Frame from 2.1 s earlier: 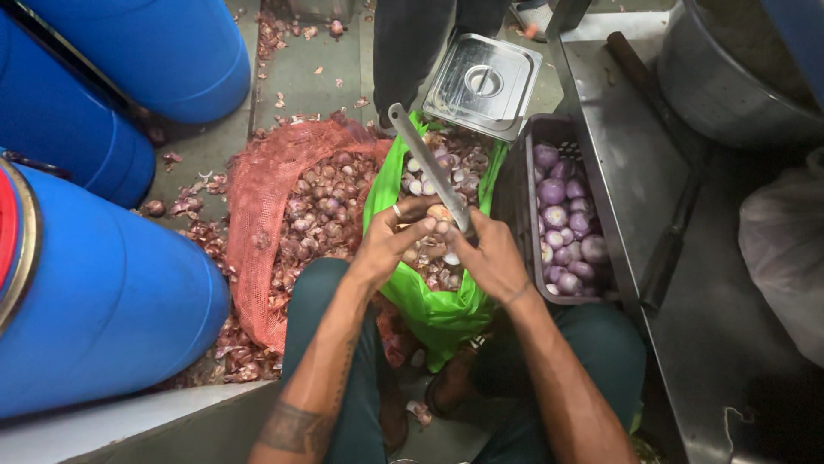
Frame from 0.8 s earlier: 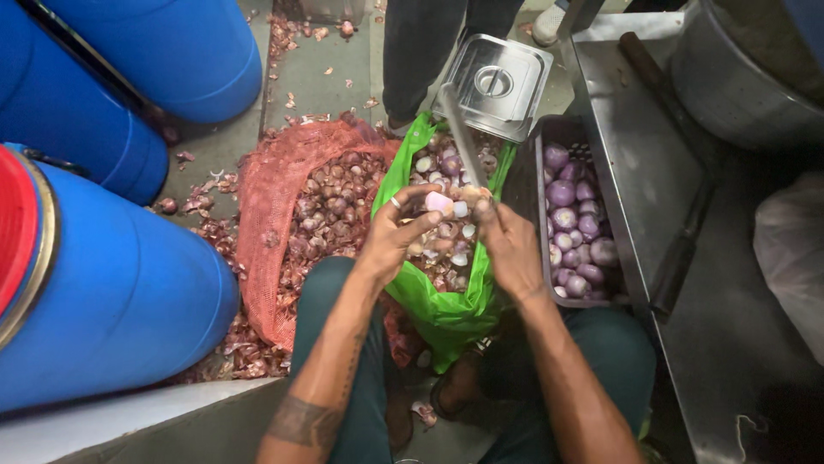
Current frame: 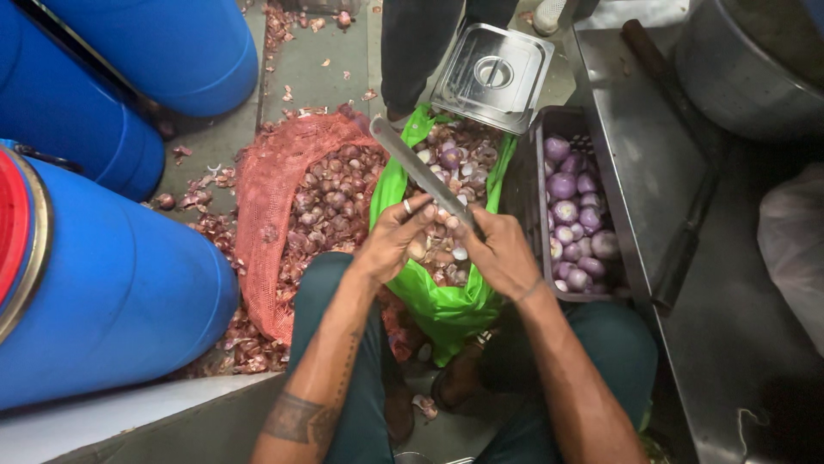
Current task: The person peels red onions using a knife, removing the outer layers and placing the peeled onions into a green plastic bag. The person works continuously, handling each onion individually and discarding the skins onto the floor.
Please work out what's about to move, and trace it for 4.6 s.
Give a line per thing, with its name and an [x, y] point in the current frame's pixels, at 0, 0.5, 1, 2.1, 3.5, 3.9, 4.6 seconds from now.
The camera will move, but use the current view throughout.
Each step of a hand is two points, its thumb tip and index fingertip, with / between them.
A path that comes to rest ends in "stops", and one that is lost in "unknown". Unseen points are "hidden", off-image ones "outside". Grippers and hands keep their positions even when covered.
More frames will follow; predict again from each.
long steel knife: [427, 178] [431, 177] [430, 168] [428, 171] [486, 135] [456, 148] [450, 160]
left hand: [431, 211]/[448, 194] [432, 212]/[445, 195] [431, 210]/[444, 195] [426, 201]/[438, 199] [438, 212]/[443, 202] [448, 221]/[445, 207] [449, 233]/[445, 218]
right hand: [451, 224]/[458, 228] [456, 220]/[454, 218] [451, 216]/[453, 211] [451, 210]/[446, 213] [468, 222]/[463, 207] [455, 223]/[459, 208] [460, 230]/[461, 219]

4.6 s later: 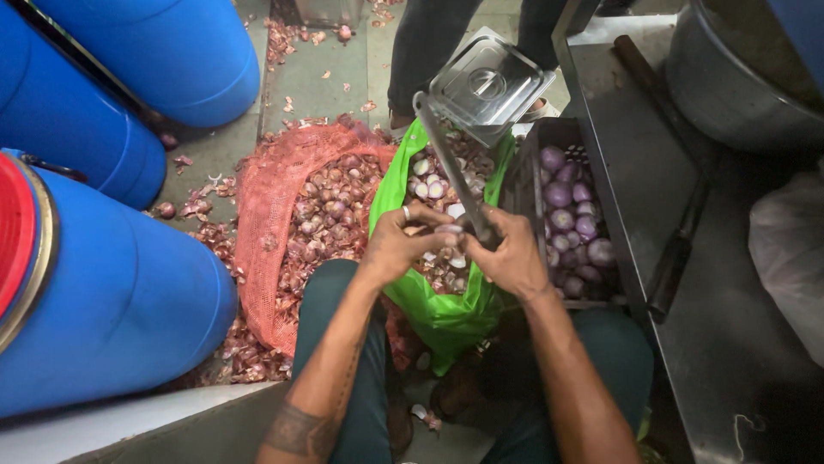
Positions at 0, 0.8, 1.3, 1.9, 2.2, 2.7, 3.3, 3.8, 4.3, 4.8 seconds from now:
long steel knife: [452, 168] [462, 158] [476, 154] [473, 153] [451, 167] [513, 164] [440, 188] [450, 175] [479, 158] [474, 168]
small pale-skinned onion: hidden hidden hidden hidden hidden hidden [442, 244] [447, 240] [448, 242] [428, 219]
left hand: [450, 239]/[447, 224] [450, 228]/[451, 212] [450, 226]/[453, 215] [448, 242]/[449, 209] [444, 235]/[434, 210] [435, 214]/[436, 214] [437, 241]/[449, 203] [438, 233]/[450, 219] [441, 237]/[454, 228] [428, 223]/[429, 198]
right hand: [461, 236]/[462, 226] [460, 231]/[460, 209] [468, 229]/[466, 213] [471, 231]/[473, 211] [465, 230]/[472, 204] [505, 220]/[530, 199] [454, 241]/[453, 229] [451, 240]/[452, 215] [462, 227]/[467, 216] [475, 219]/[486, 214]

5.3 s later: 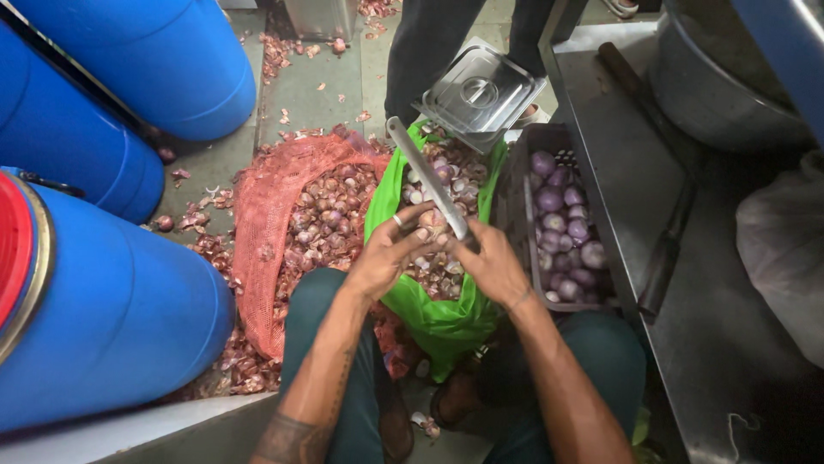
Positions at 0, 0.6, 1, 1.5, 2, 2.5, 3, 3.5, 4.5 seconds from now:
long steel knife: [430, 180] [427, 181] [421, 184] [452, 171] [435, 177] [426, 176] [443, 159] [435, 175] [430, 178]
left hand: [424, 232]/[433, 205] [431, 240]/[436, 217] [431, 237]/[434, 213] [417, 223]/[410, 200] [432, 236]/[439, 209] [435, 232]/[437, 207] [427, 228]/[433, 202] [426, 229]/[429, 199] [437, 238]/[440, 206]
right hand: [443, 239]/[448, 235] [443, 239]/[453, 235] [445, 234]/[446, 248] [470, 212]/[474, 221] [443, 234]/[446, 231] [445, 227]/[449, 243] [465, 214]/[457, 243] [446, 234]/[456, 221] [452, 221]/[454, 245]

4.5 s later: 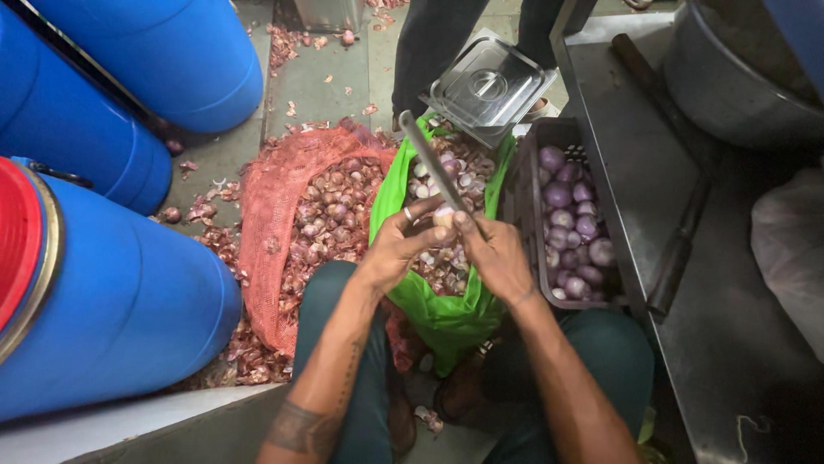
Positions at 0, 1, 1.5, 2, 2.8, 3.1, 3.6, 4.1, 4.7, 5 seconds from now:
long steel knife: [438, 171] [458, 158] [459, 162] [463, 158] [472, 158] [455, 163] [486, 153] [472, 158] [561, 171] [512, 196]
left hand: [444, 233]/[447, 201] [437, 224]/[426, 205] [440, 230]/[436, 213] [446, 240]/[443, 222] [443, 229]/[448, 209] [446, 230]/[449, 216] [431, 215]/[441, 212] [449, 237]/[445, 204] [287, 253]/[290, 243] [306, 245]/[307, 230]
right hand: [460, 215]/[461, 240] [467, 217]/[463, 229] [454, 236]/[450, 213] [462, 240]/[457, 218] [461, 225]/[462, 205] [450, 230]/[457, 211] [471, 222]/[474, 207] [460, 229]/[463, 212] [536, 228]/[552, 239] [527, 236]/[514, 229]

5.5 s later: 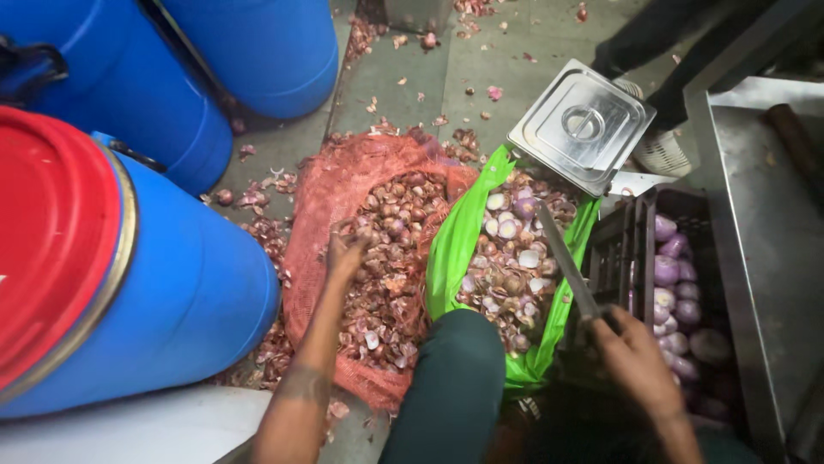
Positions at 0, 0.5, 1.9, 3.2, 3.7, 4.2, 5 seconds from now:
long steel knife: [568, 264] [549, 244] [551, 229] [551, 242] [544, 241] [537, 232] [586, 228]
small pinkish onion: hidden [518, 278] [509, 275] [547, 298] [544, 292] [546, 289] [530, 267]
left hand: [370, 232]/[358, 223] [511, 294]/[522, 258] [519, 274]/[508, 251] [540, 308]/[554, 283] [536, 299]/[549, 286] [541, 299]/[550, 268] [530, 280]/[523, 249]
right hand: [591, 321]/[580, 311] [556, 311]/[543, 290] [569, 300]/[548, 317] [548, 322]/[556, 302] [547, 315]/[545, 312] [563, 297]/[547, 330] [584, 294]/[587, 298]

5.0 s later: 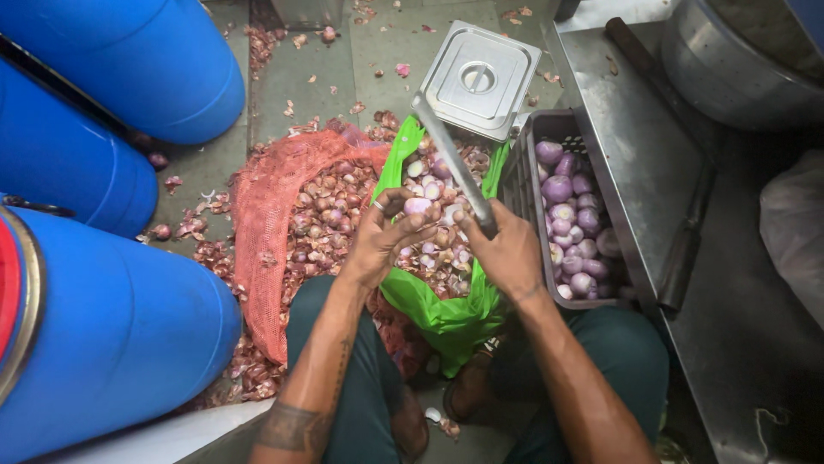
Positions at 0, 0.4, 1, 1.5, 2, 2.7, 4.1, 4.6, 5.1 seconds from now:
long steel knife: [455, 164] [453, 161] [475, 149] [477, 145] [449, 154] [458, 157] [468, 186] [421, 189] [409, 187]
small pinkish onion: [418, 209] [444, 230] [446, 223] [445, 227] [441, 226] [434, 220] hidden hidden hidden
round unpeeled red onion: hidden hidden hidden hidden hidden hidden [331, 208] [422, 234] [425, 234]
left hand: [418, 219]/[412, 196] [445, 249]/[441, 222] [443, 234]/[445, 213] [439, 229]/[445, 216] [438, 231]/[440, 214] [426, 218]/[427, 203] [328, 204]/[333, 200] [418, 252]/[426, 210] [423, 252]/[434, 220]
right hand: [465, 219]/[474, 224] [462, 230]/[454, 224] [456, 225]/[464, 218] [464, 224]/[464, 217] [451, 230]/[451, 214] [454, 235]/[457, 215] [491, 241]/[485, 241] [440, 252]/[441, 228] [434, 254]/[439, 235]

